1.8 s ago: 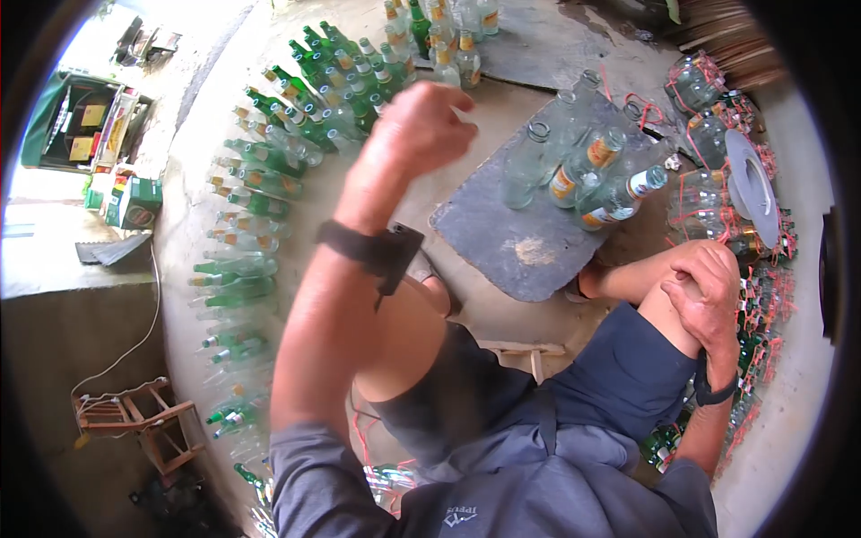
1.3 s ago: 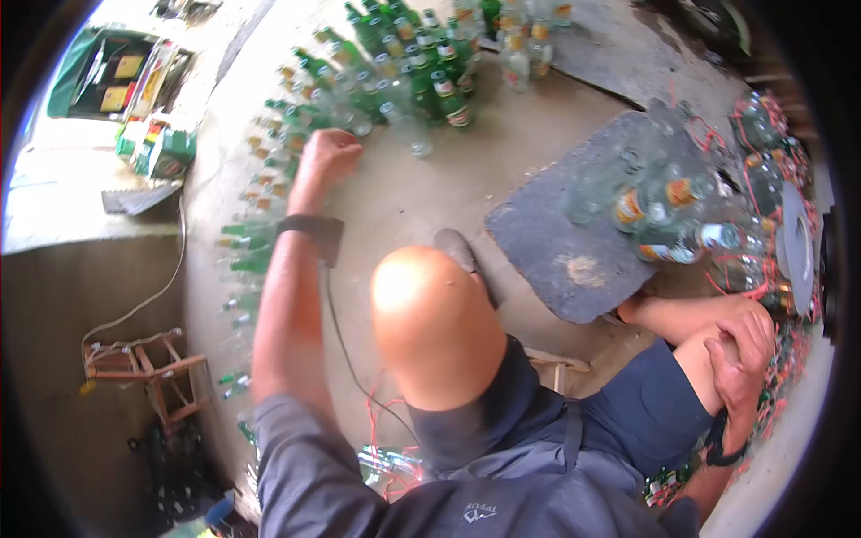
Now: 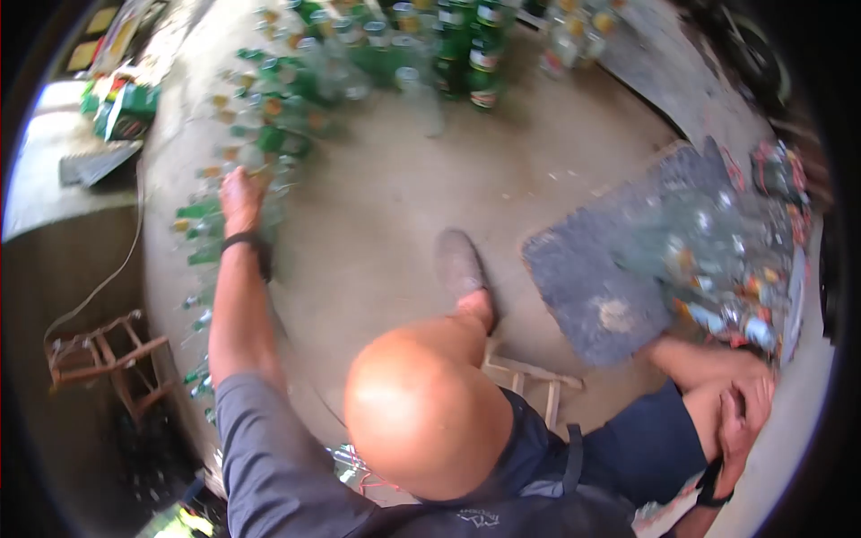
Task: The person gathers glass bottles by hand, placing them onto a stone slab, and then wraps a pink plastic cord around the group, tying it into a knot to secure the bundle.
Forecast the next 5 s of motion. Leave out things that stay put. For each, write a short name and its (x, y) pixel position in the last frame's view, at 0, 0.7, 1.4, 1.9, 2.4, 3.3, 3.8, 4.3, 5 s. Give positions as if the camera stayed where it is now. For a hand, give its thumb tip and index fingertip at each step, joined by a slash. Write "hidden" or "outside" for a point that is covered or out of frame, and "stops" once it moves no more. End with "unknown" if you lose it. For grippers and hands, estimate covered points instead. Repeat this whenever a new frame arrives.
clear glass bottle with orange labels: (266, 180) (391, 202) (667, 351) (689, 329) (683, 312) (686, 301) stops
left hand: (253, 174)/(243, 178) (345, 217)/(333, 191) (723, 419)/(732, 400) (738, 377)/(734, 358) (732, 352)/(730, 327) (734, 344)/(739, 312) (742, 403)/(763, 365) (407, 294)/(390, 246) (258, 234)/(244, 216)
right hand: (734, 391)/(740, 386) (723, 417)/(738, 413) (723, 434)/(736, 430) (721, 436)/(735, 432) (717, 435)/(734, 428) (717, 434)/(735, 428) (722, 429)/(734, 426) (721, 417)/(733, 414) (723, 397)/(733, 392)

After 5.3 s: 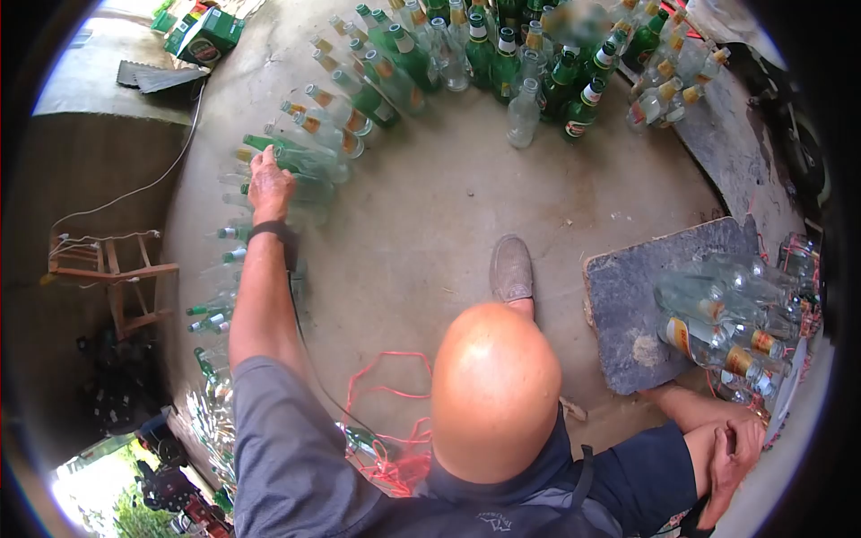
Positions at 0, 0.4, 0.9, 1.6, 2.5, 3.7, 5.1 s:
clear unlabelled glass bottle: (299, 192) (307, 190) (334, 179) (519, 196) (683, 389) (698, 367) (730, 379)
left hand: (280, 170)/(268, 145) (292, 160)/(278, 153) (315, 171)/(301, 171) (523, 207)/(516, 171) (722, 455)/(736, 444) (732, 426)/(740, 411) (733, 425)/(755, 401)
right hand: (726, 432)/(734, 427) (724, 434)/(733, 429) (720, 438)/(732, 434) (716, 456)/(729, 454) (714, 471)/(723, 471) (708, 476)/(723, 473) (717, 464)/(725, 465)

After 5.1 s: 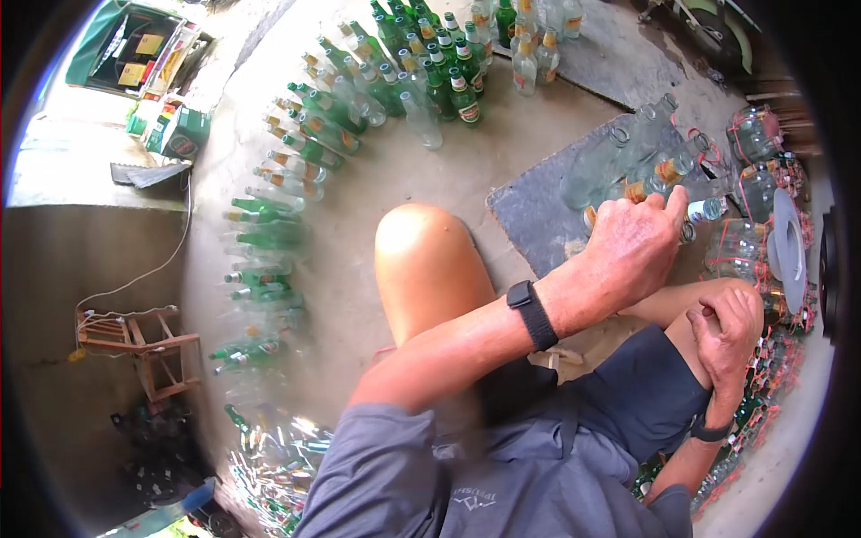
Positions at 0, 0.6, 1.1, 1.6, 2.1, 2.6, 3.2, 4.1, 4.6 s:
clear unlabelled glass bottle: (677, 234) (643, 240) stops
pink plastic cord: hidden (398, 427) (398, 427) (363, 389) (354, 392) (255, 421) (362, 391) (549, 455) (635, 388)
left hand: (664, 244)/(666, 204) (346, 287)/(343, 276) (411, 385)/(407, 374) (422, 357)/(415, 343) (419, 358)/(408, 345) (365, 356)/(347, 324) (478, 424)/(478, 382) (361, 373)/(383, 355) (372, 362)/(394, 364)
right hand: (700, 312)/(709, 306) (702, 307)/(708, 299) (700, 302)/(706, 292) (698, 303)/(704, 295) (694, 296)/(700, 288) (641, 333)/(640, 320) (488, 386)/(482, 365) (723, 381)/(701, 376) (819, 342)/(814, 325)

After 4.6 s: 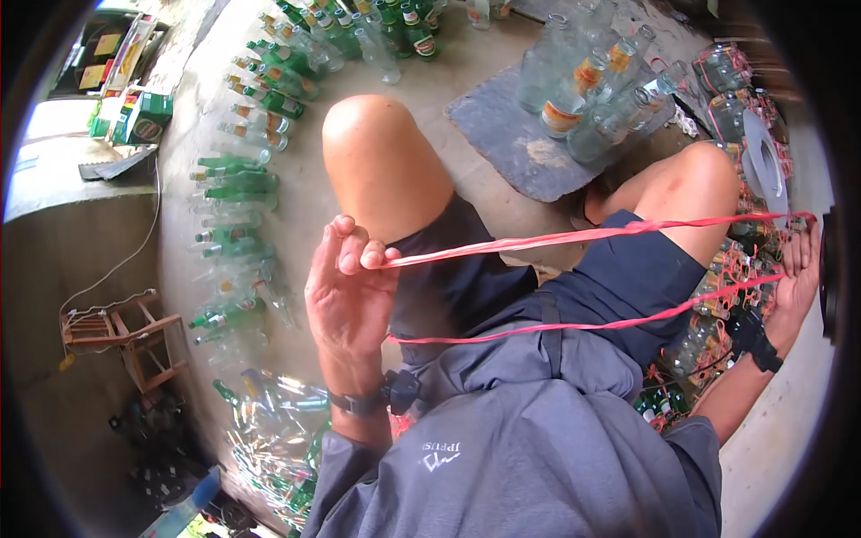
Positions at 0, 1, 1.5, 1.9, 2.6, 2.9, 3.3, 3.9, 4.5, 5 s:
pink plastic cord: (619, 231) (640, 220) (650, 225) (666, 202) (689, 242) (689, 226) (686, 263) (717, 243) (725, 270) (744, 269)
left hand: (324, 229)/(346, 223) (583, 152)/(604, 157) (384, 174)/(403, 170) (625, 194)/(642, 208) (383, 175)/(406, 172) (560, 174)/(581, 189) (603, 173)/(615, 179) (510, 163)/(528, 165) (530, 156)/(548, 160) (590, 170)/(605, 187)
right hand: (811, 230)/(802, 213) (639, 250)/(625, 254) (780, 238)/(768, 226) (652, 243)/(621, 232) (789, 265)/(783, 265) (723, 236)/(700, 221) (613, 259)/(602, 258) (788, 277)/(781, 275) (806, 318)/(804, 310) (793, 298)/(789, 284)

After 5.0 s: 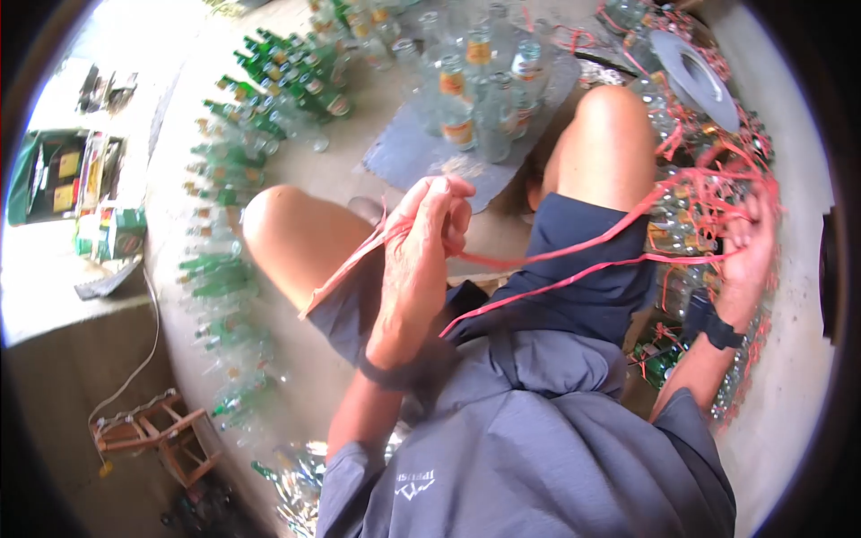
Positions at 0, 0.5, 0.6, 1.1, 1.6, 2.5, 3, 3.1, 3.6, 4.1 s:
pink plastic cord: (666, 195) (632, 176) (628, 177) (630, 212) (625, 222) (682, 195) (681, 186) (681, 190) (665, 209) (601, 271)
left hand: (438, 183)/(467, 189) (592, 129)/(614, 158) (590, 128)/(612, 156) (563, 128)/(589, 135) (558, 129)/(584, 135) (528, 298)/(520, 266) (499, 318)/(501, 305) (498, 318)/(499, 306) (494, 308)/(492, 302) (520, 269)/(518, 273)
right hand: (763, 194)/(752, 182) (597, 237)/(603, 212) (575, 245)/(590, 221) (555, 261)/(557, 259) (597, 238)/(592, 254) (711, 181)/(702, 182) (716, 185)/(709, 191) (704, 188)/(696, 196) (667, 206)/(667, 220) (671, 214)/(672, 197)

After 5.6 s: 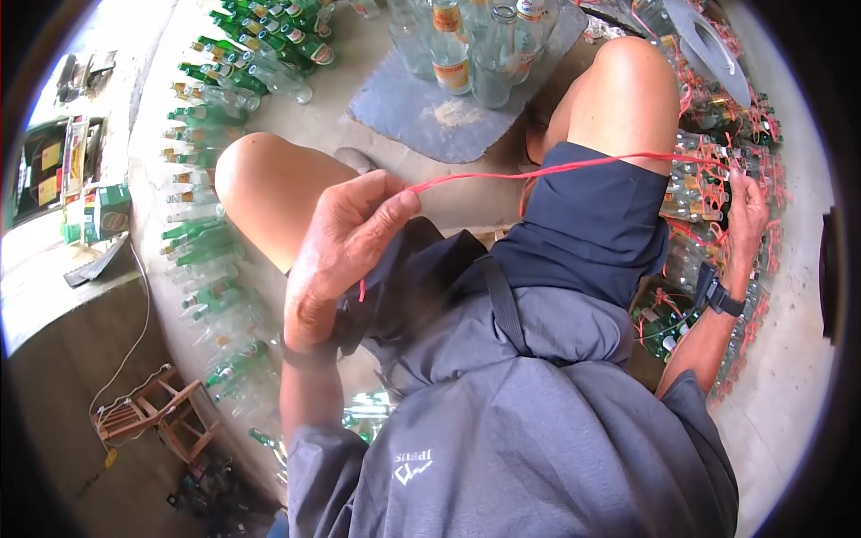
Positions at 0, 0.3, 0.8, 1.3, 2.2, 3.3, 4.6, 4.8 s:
pink plastic cord: (565, 167) (549, 145) (554, 142) (521, 81) outside outside (541, 137) (541, 138)
left hand: (417, 198)/(412, 214) (378, 167)/(391, 190) (447, 130)/(463, 151) (329, 39)/(355, 48) outside outside (393, 54)/(391, 64) (395, 55)/(393, 67)
right hand: (734, 173)/(729, 178) (724, 183)/(723, 190) (615, 161)/(622, 107) (643, 174)/(641, 176) (709, 49)/(699, 65) outside (553, 38)/(546, 41) (549, 38)/(564, 56)

